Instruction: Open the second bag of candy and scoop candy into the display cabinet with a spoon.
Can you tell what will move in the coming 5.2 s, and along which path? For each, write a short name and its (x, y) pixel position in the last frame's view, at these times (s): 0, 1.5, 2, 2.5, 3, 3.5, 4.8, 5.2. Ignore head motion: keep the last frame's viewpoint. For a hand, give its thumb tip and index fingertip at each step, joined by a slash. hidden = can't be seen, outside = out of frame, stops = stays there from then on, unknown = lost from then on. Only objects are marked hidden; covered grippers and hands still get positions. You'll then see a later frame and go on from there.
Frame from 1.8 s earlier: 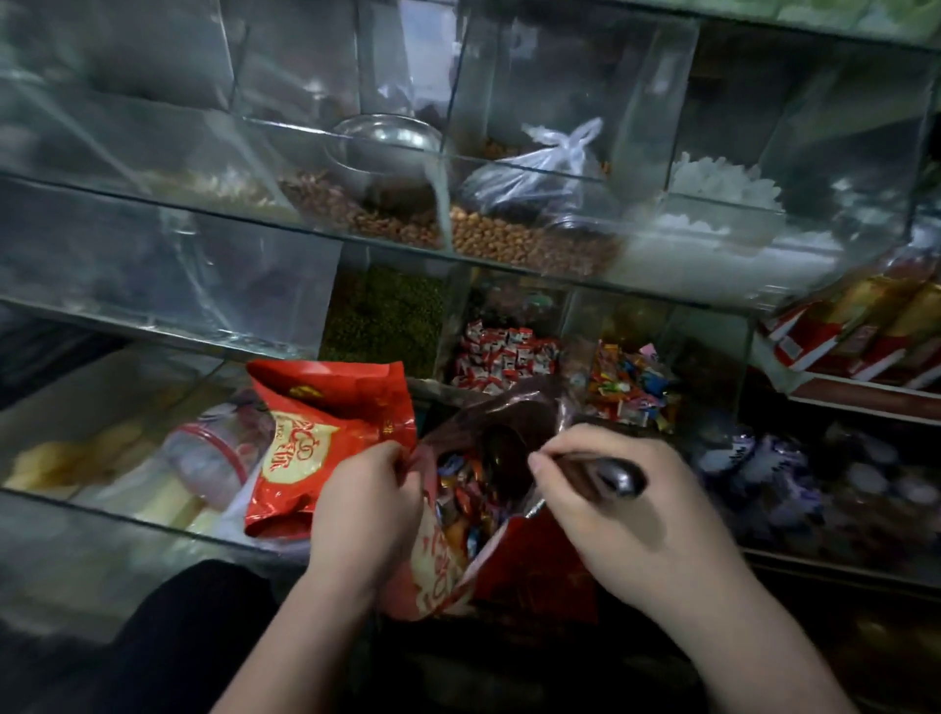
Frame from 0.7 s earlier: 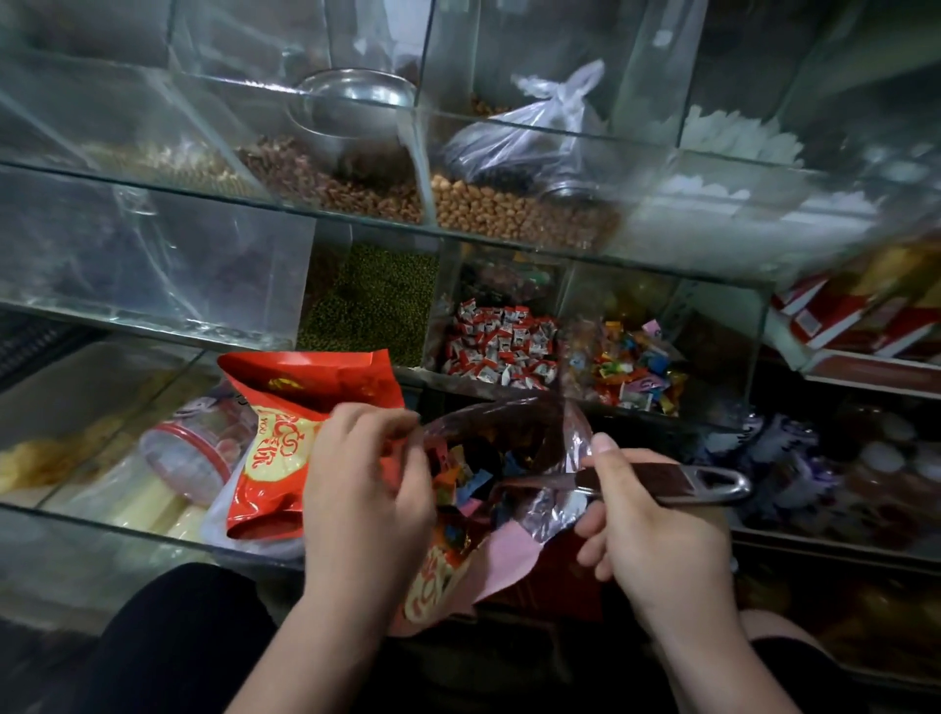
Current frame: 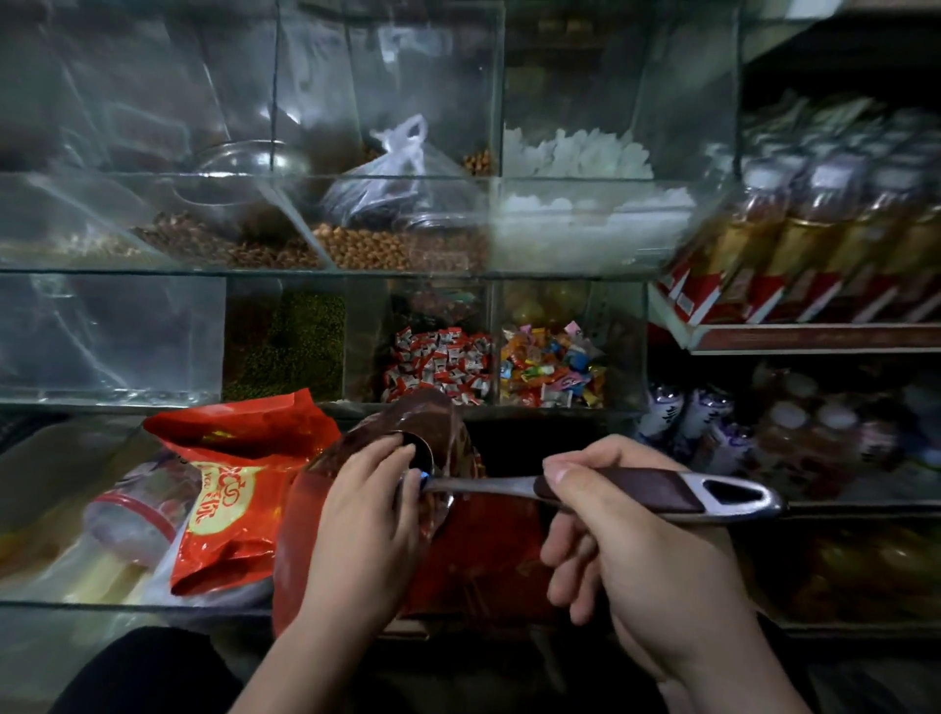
metal ladle with dark handle: (566, 489) (605, 357) (618, 399) (428, 501) (435, 472) (422, 463) (455, 468) (542, 449)
red foil-lined candy bag: (412, 523) (412, 523) (412, 523) (375, 530) (384, 473) (354, 498) (363, 486) (363, 486)
left hand: (411, 463)/(413, 445) (545, 330)/(555, 311) (457, 342)/(458, 300) (309, 508)/(298, 456) (341, 420)/(335, 380) (278, 483)/(264, 436) (336, 464)/(316, 424) (382, 445)/(376, 411)
right hand: (546, 452)/(542, 470) (588, 352)/(584, 349) (572, 382)/(544, 397) (369, 509)/(383, 523) (398, 450)/(397, 478) (428, 408)/(409, 447) (458, 427)/(441, 457) (548, 404)/(528, 433)

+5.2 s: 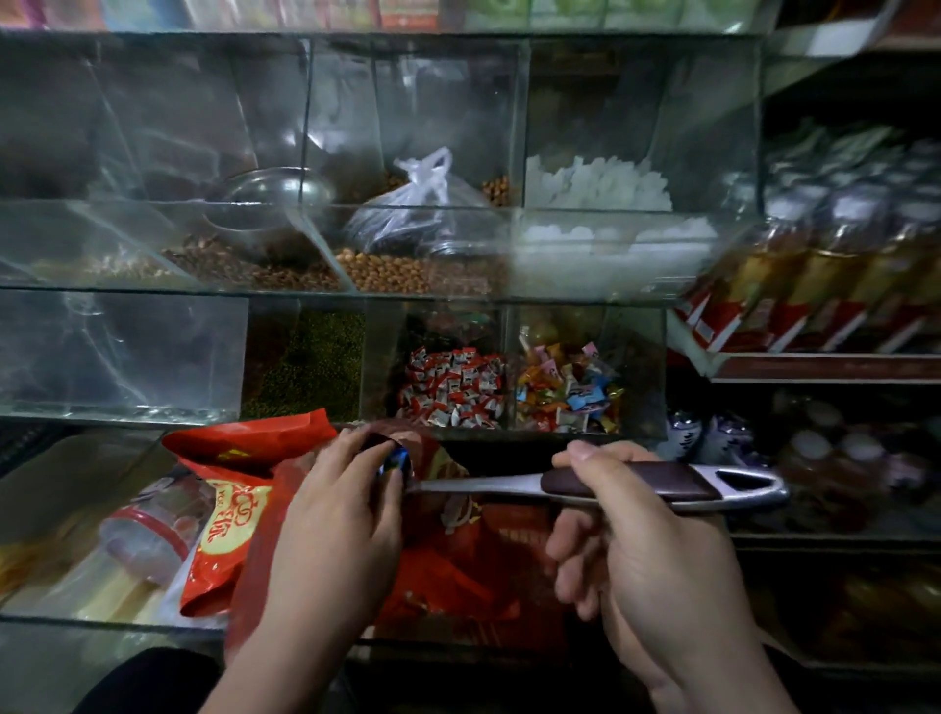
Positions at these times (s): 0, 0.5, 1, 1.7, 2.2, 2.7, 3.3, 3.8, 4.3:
metal ladle with dark handle: (566, 484) (787, 387) (688, 415) (584, 433) (376, 548) (403, 512) (411, 489) (412, 475) (458, 494)
red foil-lined candy bag: (404, 537) (404, 537) (404, 537) (404, 537) (356, 546) (362, 533) (384, 510) (351, 524) (379, 541)
left hand: (400, 471)/(394, 436) (614, 352)/(612, 343) (600, 402)/(594, 365) (386, 418)/(387, 394) (276, 504)/(273, 526) (286, 467)/(294, 485) (312, 440)/(315, 461) (285, 460)/(287, 450) (358, 503)/(350, 484)
right hand: (572, 439)/(552, 468) (816, 354)/(784, 378) (667, 413)/(663, 399) (615, 411)/(576, 423) (332, 583)/(337, 569) (357, 507)/(380, 504) (362, 483)/(382, 505) (422, 410)/(420, 461) (457, 464)/(446, 485)

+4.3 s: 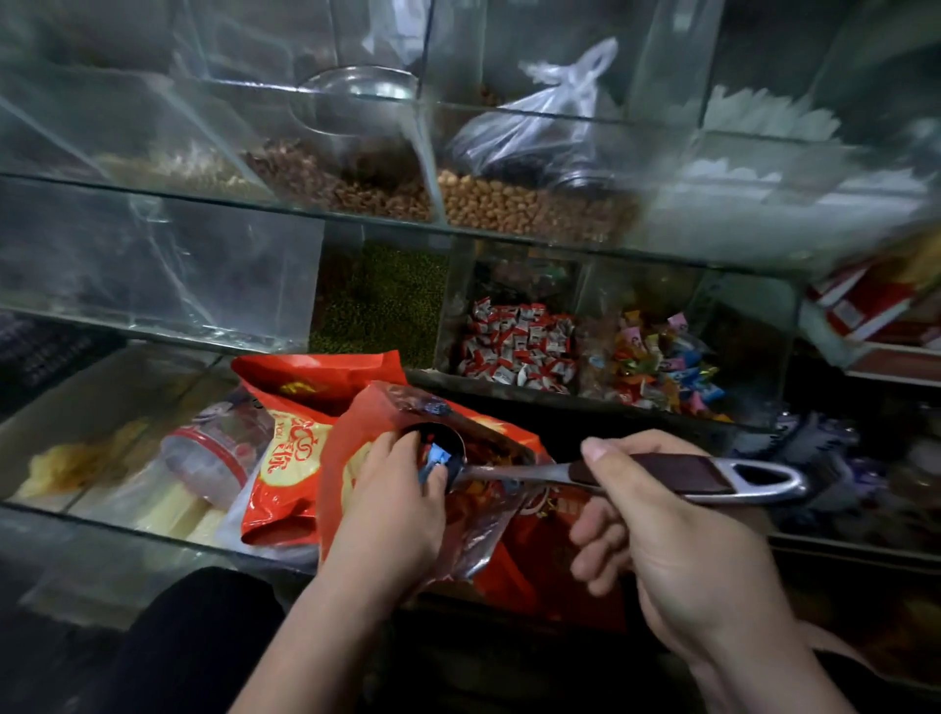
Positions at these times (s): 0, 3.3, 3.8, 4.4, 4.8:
metal ladle with dark handle: (588, 473) (499, 473) (483, 461) (479, 480) (502, 472)
red foil-lined candy bag: (456, 501) (447, 470) (435, 461) (429, 481) (440, 485)
left hand: (437, 458)/(425, 436) (373, 410)/(377, 432) (397, 449)/(377, 356) (371, 463)/(368, 404) (370, 458)/(367, 402)
right hand: (584, 437)/(578, 461) (409, 547)/(439, 531) (444, 460)/(473, 467) (432, 467)/(454, 484) (456, 456)/(474, 475)

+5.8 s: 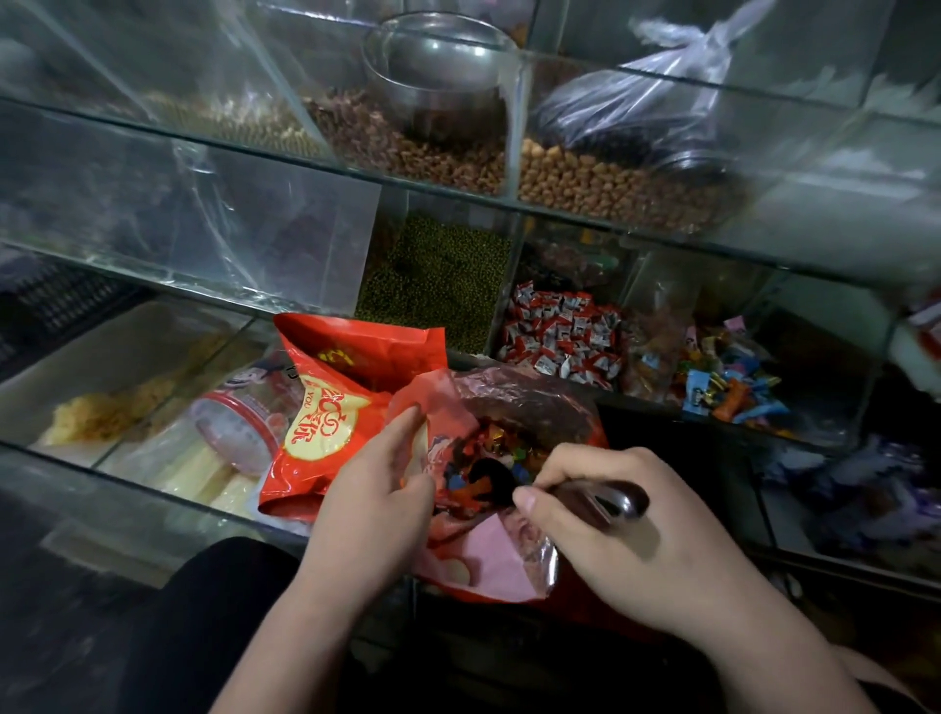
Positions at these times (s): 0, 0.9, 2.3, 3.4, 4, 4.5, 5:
metal ladle with dark handle: (573, 499) (620, 460) (851, 536) (869, 395) outside (902, 521) (620, 525)
red foil-lined candy bag: (493, 486) (500, 477) (601, 499) (601, 499) (601, 499) (601, 499) (474, 495)
left hand: (425, 456)/(417, 393) (429, 433)/(408, 375) (531, 460)/(537, 414) (757, 364)/(741, 302) (816, 377)/(815, 322) (632, 396)/(631, 319) (423, 489)/(427, 431)
right hand: (520, 490)/(544, 508) (636, 377)/(603, 436) (782, 498)/(817, 532) (846, 374)/(841, 372) outside unknown

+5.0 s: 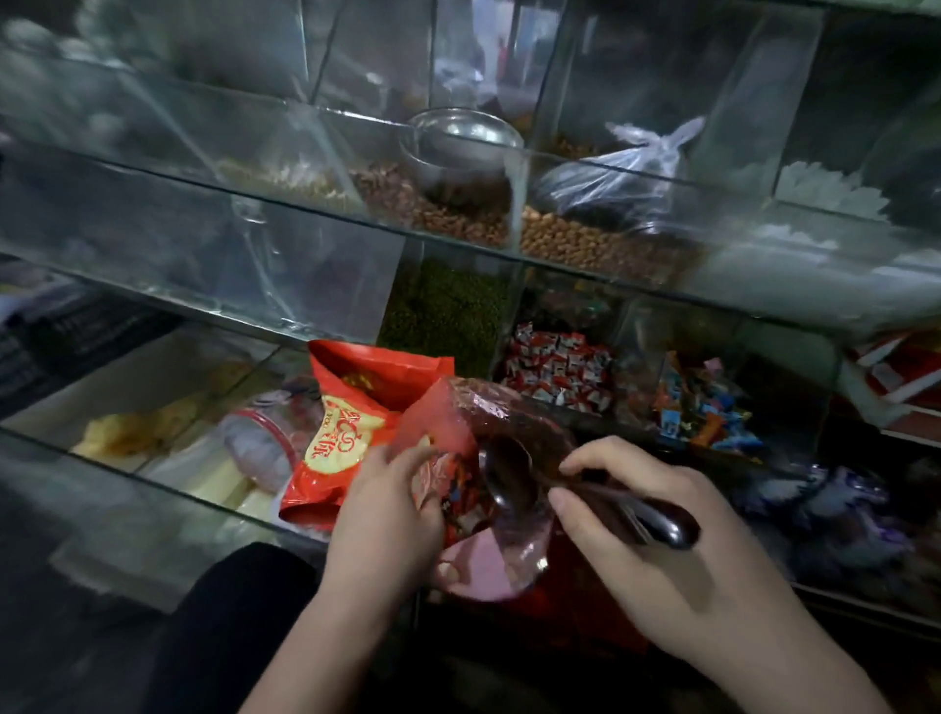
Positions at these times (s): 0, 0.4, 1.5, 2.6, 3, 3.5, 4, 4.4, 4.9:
metal ladle with dark handle: (591, 496) (612, 453) (693, 475) outside (765, 403) (911, 454) outside (606, 471) (551, 450)
red foil-lined candy bag: (478, 493) (540, 444) (532, 466) (557, 458) (557, 458) (557, 458) (557, 458) (515, 463) (520, 448)
left hand: (434, 490)/(438, 441) (498, 405)/(514, 360) (545, 459)/(528, 424) (753, 386)/(764, 365) (689, 387)/(696, 359) (769, 366)/(735, 342) (620, 398)/(600, 388) (466, 480)/(462, 415) (474, 473)/(484, 404)
right hand: (542, 501)/(548, 492) (579, 422)/(593, 463) (709, 429)/(691, 458) outside (752, 400)/(749, 393) (888, 429)/(875, 416) (905, 481)/(865, 479) (577, 468)/(575, 448) (526, 442)/(541, 463)

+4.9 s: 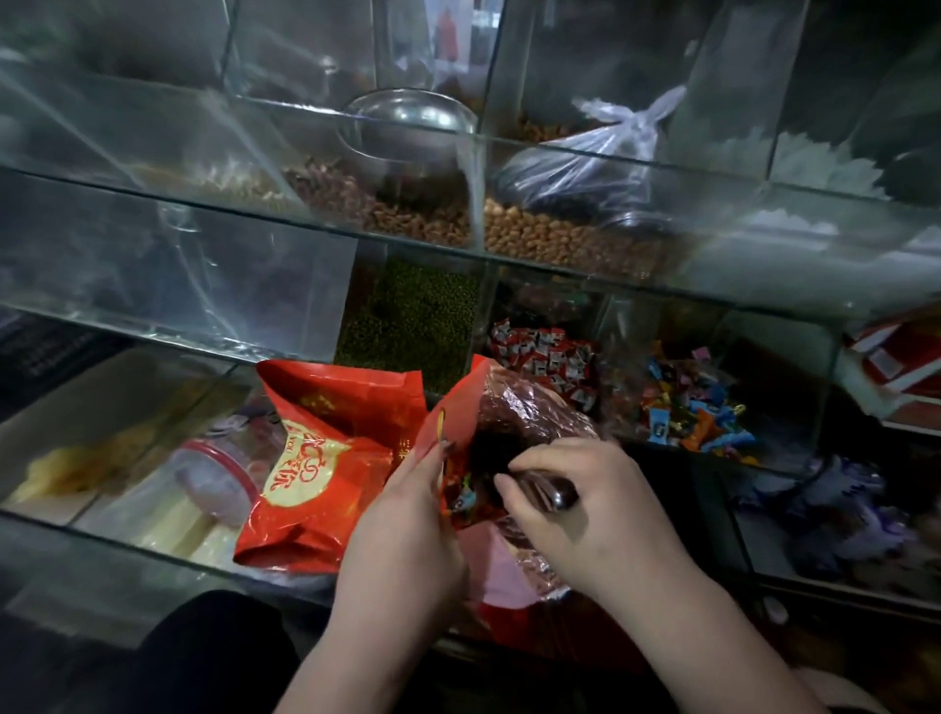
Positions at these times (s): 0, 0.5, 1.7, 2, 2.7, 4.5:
metal ladle with dark handle: (529, 483) (564, 491) (754, 559) (786, 572) outside (602, 530)
red foil-lined candy bag: (493, 486) (508, 504) (584, 536) (584, 536) (584, 536) (523, 520)
left hand: (444, 512)/(453, 430) (469, 528)/(460, 430) (534, 458)/(510, 430) (538, 460)/(523, 436) (726, 348)/(723, 327) (447, 524)/(454, 448)
right hand: (499, 476)/(519, 496) (532, 465)/(537, 498) (689, 524)/(708, 523) (725, 524)/(755, 531) outside (573, 549)/(569, 537)

